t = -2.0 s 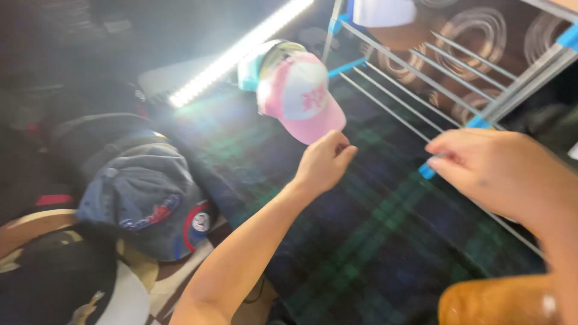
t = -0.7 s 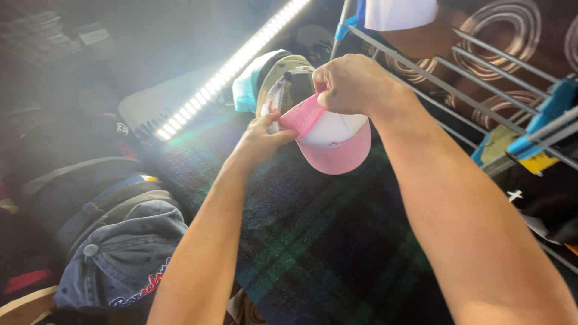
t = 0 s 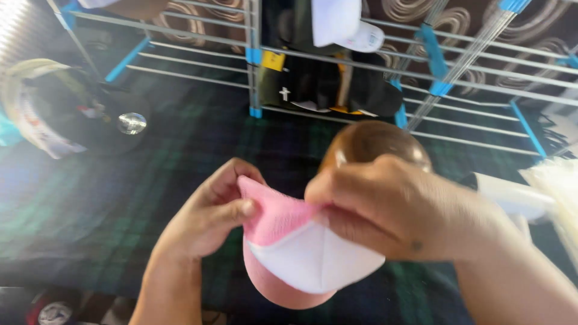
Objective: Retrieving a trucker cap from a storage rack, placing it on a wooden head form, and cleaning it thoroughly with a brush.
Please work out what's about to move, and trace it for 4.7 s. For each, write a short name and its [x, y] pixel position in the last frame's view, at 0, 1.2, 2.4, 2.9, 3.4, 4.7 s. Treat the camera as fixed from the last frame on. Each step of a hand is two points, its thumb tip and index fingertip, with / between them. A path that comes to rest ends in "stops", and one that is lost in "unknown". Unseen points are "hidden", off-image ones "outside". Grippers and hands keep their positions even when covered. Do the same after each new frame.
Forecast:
pink and white trucker cap: [303, 248] outside [461, 182] [473, 192] [522, 154] [482, 255]
left hand: [252, 207]/[260, 189] [408, 302]/[425, 252] [417, 134]/[415, 129] [422, 150]/[431, 144] [535, 171]/[490, 122] [410, 284]/[445, 269]
right hand: [327, 215]/[312, 210] outside [532, 164]/[534, 167] outside [574, 189]/[557, 179] outside/[542, 295]

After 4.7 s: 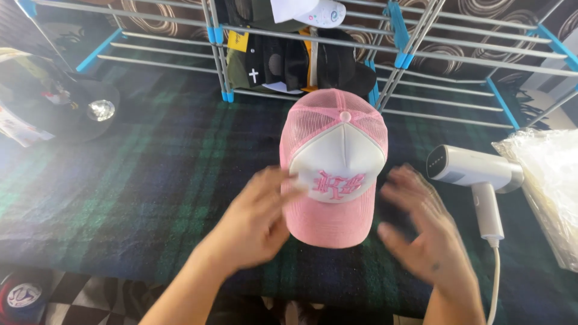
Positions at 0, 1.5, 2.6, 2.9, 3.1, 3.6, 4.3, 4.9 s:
wooden brush: [430, 213] [430, 213] [430, 213] [430, 213] [425, 212] [433, 128] [396, 86] [386, 87]
left hand: [283, 212]/[305, 189] [286, 112]/[299, 111] [283, 120]/[295, 118] [279, 129]/[290, 127] [280, 127]/[284, 116] [287, 135]/[287, 120] stops
right hand: [382, 227]/[386, 190] [396, 125]/[372, 121] [391, 123]/[372, 113] [416, 166]/[425, 158] [425, 226]/[433, 216] [439, 155]/[452, 146] [412, 102]/[406, 95] [404, 150]/[383, 147]

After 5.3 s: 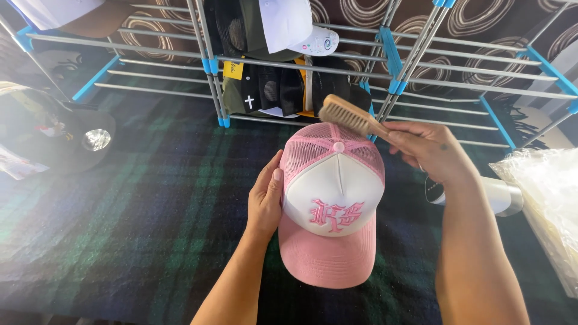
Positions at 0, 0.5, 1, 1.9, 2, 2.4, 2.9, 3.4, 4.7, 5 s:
wooden brush: [372, 125] [366, 137] [385, 113] [425, 184] [423, 165] [395, 220] [429, 221] [399, 171] [394, 152] [397, 171]
right hand: [392, 136]/[382, 125] [387, 144]/[384, 134] [400, 128]/[399, 115] [440, 197]/[432, 182] [436, 191]/[435, 168] [397, 241]/[400, 220] [413, 258]/[430, 230] [402, 192]/[399, 172] [401, 166]/[396, 157] [383, 162]/[377, 155]

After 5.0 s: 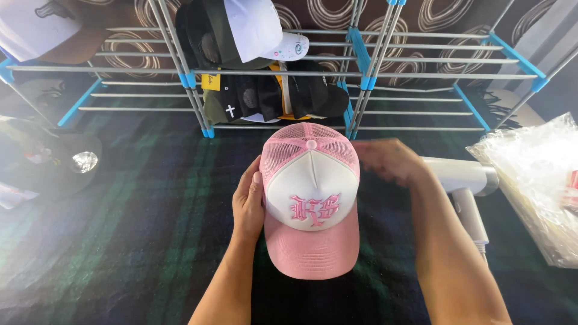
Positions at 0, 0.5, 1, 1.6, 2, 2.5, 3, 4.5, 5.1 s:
wooden brush: [360, 158] [373, 180] [396, 174] [367, 134] [388, 173] [378, 163] [415, 158] [253, 167] [238, 178]
left hand: [258, 174]/[261, 158] [256, 174]/[261, 156] [258, 175]/[259, 159] [257, 172]/[259, 157] [275, 211]/[272, 201] [288, 222]/[284, 222] [263, 234]/[263, 220] [253, 156]/[246, 180] [232, 178]/[230, 180]
right hand: [361, 154]/[355, 148] [383, 197]/[379, 181] [407, 196]/[404, 185] [376, 141]/[372, 134] [391, 188]/[384, 187] [379, 176]/[375, 176] [410, 194]/[426, 161] [359, 173]/[357, 149] [357, 175]/[356, 151]

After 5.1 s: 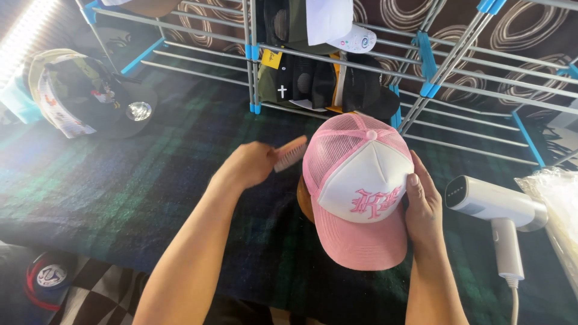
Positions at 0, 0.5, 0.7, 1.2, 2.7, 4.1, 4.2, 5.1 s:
wooden brush: [282, 156] [288, 186] [285, 196] [312, 208] [304, 137] [308, 116] [317, 111] [332, 108]
left hand: [278, 154]/[273, 157] [285, 192]/[278, 174] [283, 205]/[274, 181] [320, 224]/[298, 197] [283, 158]/[303, 119] [294, 127]/[305, 121] [304, 115]/[317, 102] [322, 116]/[326, 112]
right hand: [409, 178]/[410, 155] [408, 177]/[406, 155] [411, 177]/[410, 155] [411, 178]/[411, 156] [411, 176]/[410, 156] [409, 178]/[409, 159] [407, 177]/[405, 161] [410, 179]/[410, 169]

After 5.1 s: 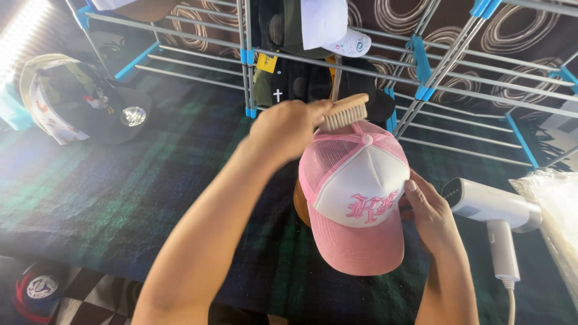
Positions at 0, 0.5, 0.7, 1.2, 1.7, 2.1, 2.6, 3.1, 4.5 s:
pink and white trucker cap: [355, 197] [354, 196] [356, 192] [350, 192] [365, 185] [348, 193] stops
wooden brush: [327, 112] [317, 126] [302, 80] [275, 123] [436, 210] [401, 133] [396, 117] hidden [379, 179]
left hand: [316, 120]/[321, 116] [299, 133]/[302, 140] [296, 80]/[295, 82] [273, 128]/[284, 126] [415, 227]/[408, 191] [310, 224]/[298, 197] [304, 223]/[298, 198] [301, 223]/[294, 199] [299, 219]/[305, 214]
right hand: [406, 182]/[405, 172] [408, 236]/[403, 225] [412, 238]/[412, 228] [380, 253]/[378, 248] [414, 238]/[416, 231] [420, 148]/[411, 130] [411, 124]/[400, 120] [417, 164]/[386, 157] [420, 215]/[391, 186]

